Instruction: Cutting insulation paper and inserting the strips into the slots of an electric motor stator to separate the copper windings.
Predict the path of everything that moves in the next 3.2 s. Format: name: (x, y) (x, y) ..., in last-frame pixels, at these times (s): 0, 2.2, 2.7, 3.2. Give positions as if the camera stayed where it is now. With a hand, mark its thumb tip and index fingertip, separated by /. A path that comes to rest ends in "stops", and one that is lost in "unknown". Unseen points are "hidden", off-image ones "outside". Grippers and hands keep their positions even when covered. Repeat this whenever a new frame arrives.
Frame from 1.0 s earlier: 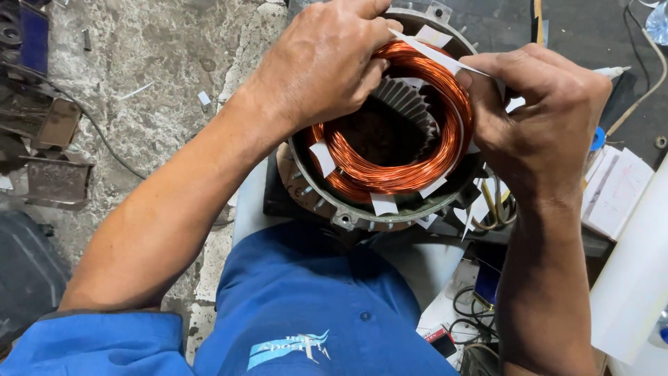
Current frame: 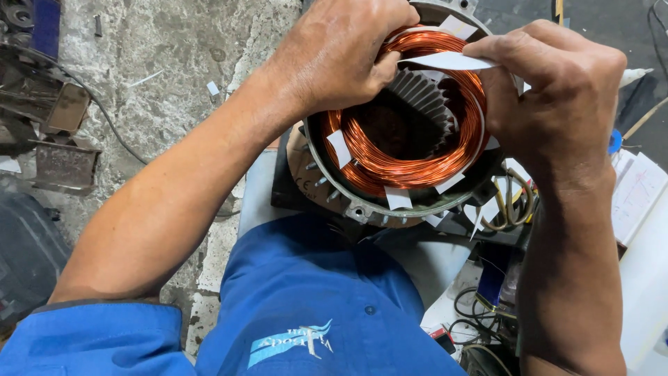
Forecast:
white insulation paper strip: (451, 61) (437, 55) (429, 55) (474, 66)
right hand: (504, 55)/(466, 52) (478, 39)/(458, 55) (460, 46)/(462, 72) (487, 63)/(469, 69)

